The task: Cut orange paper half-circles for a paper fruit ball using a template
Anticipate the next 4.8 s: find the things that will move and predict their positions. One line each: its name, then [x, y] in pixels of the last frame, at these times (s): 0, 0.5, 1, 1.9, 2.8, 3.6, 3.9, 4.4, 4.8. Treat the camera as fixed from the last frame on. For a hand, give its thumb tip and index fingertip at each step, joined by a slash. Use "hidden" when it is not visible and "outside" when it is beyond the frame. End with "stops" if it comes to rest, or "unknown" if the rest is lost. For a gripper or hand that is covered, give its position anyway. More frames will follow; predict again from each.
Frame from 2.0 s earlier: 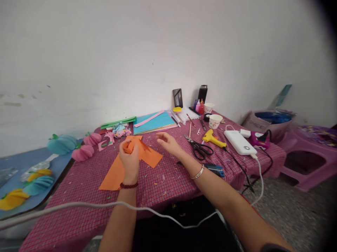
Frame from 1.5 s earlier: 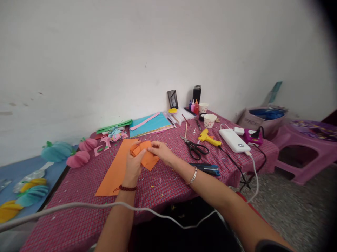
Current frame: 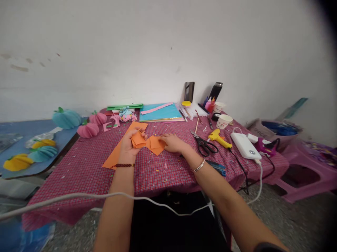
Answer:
stack of folded orange papers: [138, 140] [137, 141] [136, 141] [148, 134] [153, 137] [144, 135] [153, 139] [155, 146] [155, 146]
small orange paper rectangle: [155, 145] [154, 143] [154, 141] [162, 129] [163, 132] [159, 138] [162, 139] [159, 147] hidden
small orange paper rectangle: hidden hidden hidden [160, 147] [160, 147] [160, 147] [160, 147] [157, 145] [154, 144]
left hand: [138, 132]/[138, 128] [137, 136]/[133, 130] [139, 132]/[136, 130] [157, 135]/[155, 128] [160, 136]/[159, 133] [155, 134]/[155, 132] [161, 138]/[160, 140] [157, 130]/[160, 134] [159, 140]/[158, 130]
right hand: [165, 146]/[158, 140] [156, 151]/[155, 136] [164, 138]/[161, 137] [163, 133]/[162, 132] [162, 136]/[162, 134] [165, 134]/[166, 137] [163, 134]/[166, 136] [156, 140]/[160, 142] [158, 138]/[159, 136]

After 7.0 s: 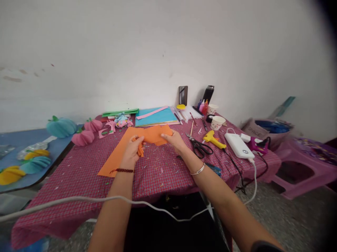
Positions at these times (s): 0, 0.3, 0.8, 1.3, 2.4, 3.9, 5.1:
stack of folded orange papers: [140, 148] [136, 137] [151, 150] [151, 152] [149, 149] [149, 152] [150, 152]
small orange paper rectangle: [160, 134] [170, 130] [157, 140] [158, 136] [154, 142] [158, 138] [158, 139]
left hand: [145, 138]/[139, 139] [145, 138]/[139, 133] [156, 137]/[153, 138] [157, 138]/[154, 140] [149, 142]/[146, 135] [156, 137]/[153, 141] [156, 139]/[153, 143]
right hand: [162, 133]/[162, 131] [174, 125]/[172, 125] [155, 141]/[154, 141] [157, 139]/[157, 140] [157, 139]/[158, 133] [157, 139]/[157, 135] [161, 131]/[158, 135]

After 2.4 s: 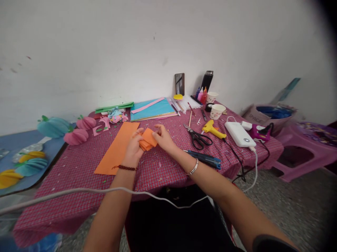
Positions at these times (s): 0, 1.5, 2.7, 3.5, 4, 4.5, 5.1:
stack of folded orange papers: [145, 145] [145, 148] [147, 148] [146, 141] [135, 138] [115, 142] [136, 145]
small orange paper rectangle: [143, 137] [143, 137] [143, 137] [143, 137] [143, 137] [132, 141] [146, 130]
left hand: [144, 138]/[141, 130] [151, 131]/[148, 136] [152, 134]/[149, 138] [142, 131]/[145, 129] [133, 135]/[129, 129] [110, 136]/[108, 133] [140, 130]/[139, 131]
right hand: [153, 134]/[154, 127] [152, 133]/[153, 130] [156, 125]/[154, 129] [148, 135]/[146, 135] [151, 135]/[148, 133] [140, 145]/[135, 138] [151, 133]/[149, 130]

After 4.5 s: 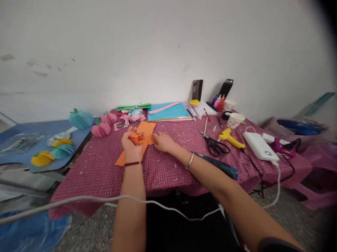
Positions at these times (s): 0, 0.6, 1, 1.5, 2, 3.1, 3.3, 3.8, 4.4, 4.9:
stack of folded orange papers: [136, 138] [155, 143] [157, 146] [159, 148] [160, 148] [166, 148] [166, 146] [171, 140] [170, 137] [173, 139]
small orange paper rectangle: [151, 139] [168, 130] [169, 136] [168, 140] [172, 143] [169, 145] hidden hidden hidden hidden
left hand: [133, 132]/[131, 129] [161, 130]/[158, 131] [163, 135]/[160, 132] [167, 134]/[165, 135] [170, 137]/[166, 137] [163, 126]/[172, 129] [164, 127]/[171, 128] [170, 130]/[173, 135] [177, 140]/[171, 130] [178, 143]/[174, 141]
right hand: [155, 144]/[152, 136] [170, 133]/[167, 130] [172, 136]/[170, 134] [176, 138]/[169, 136] [172, 138]/[174, 142] [168, 144]/[171, 144] [168, 143]/[169, 140] [173, 136]/[176, 136] [173, 135]/[173, 133] [176, 132]/[176, 134]

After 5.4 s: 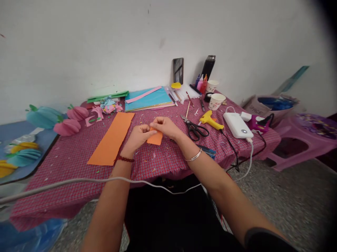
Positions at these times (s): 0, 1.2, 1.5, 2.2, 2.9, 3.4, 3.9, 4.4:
stack of folded orange papers: [155, 137] [151, 131] [151, 131] [152, 121] [154, 123] [154, 121] [154, 118] [109, 130]
left hand: [156, 131]/[149, 135] [148, 123]/[147, 130] [147, 125]/[143, 130] [155, 127]/[153, 131] [147, 107]/[151, 110] [157, 129]/[161, 115] [158, 121]/[154, 118] [106, 121]/[110, 121]
right hand: [149, 124]/[154, 127] [150, 123]/[153, 125] [151, 122]/[154, 125] [157, 115]/[156, 118] [149, 123]/[146, 121] [150, 125]/[147, 124] [151, 126]/[148, 117] [146, 133]/[144, 122]

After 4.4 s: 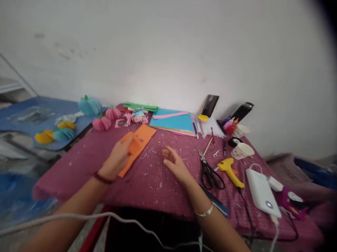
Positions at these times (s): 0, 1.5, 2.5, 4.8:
stack of folded orange papers: [134, 145] [110, 142] [161, 142] [158, 152]
left hand: [135, 137]/[137, 137] [115, 139]/[119, 138] [159, 131]/[161, 140] [161, 136]/[163, 144]
right hand: [162, 160]/[164, 147] [149, 149]/[147, 148] [161, 150]/[163, 149] [160, 153]/[164, 155]

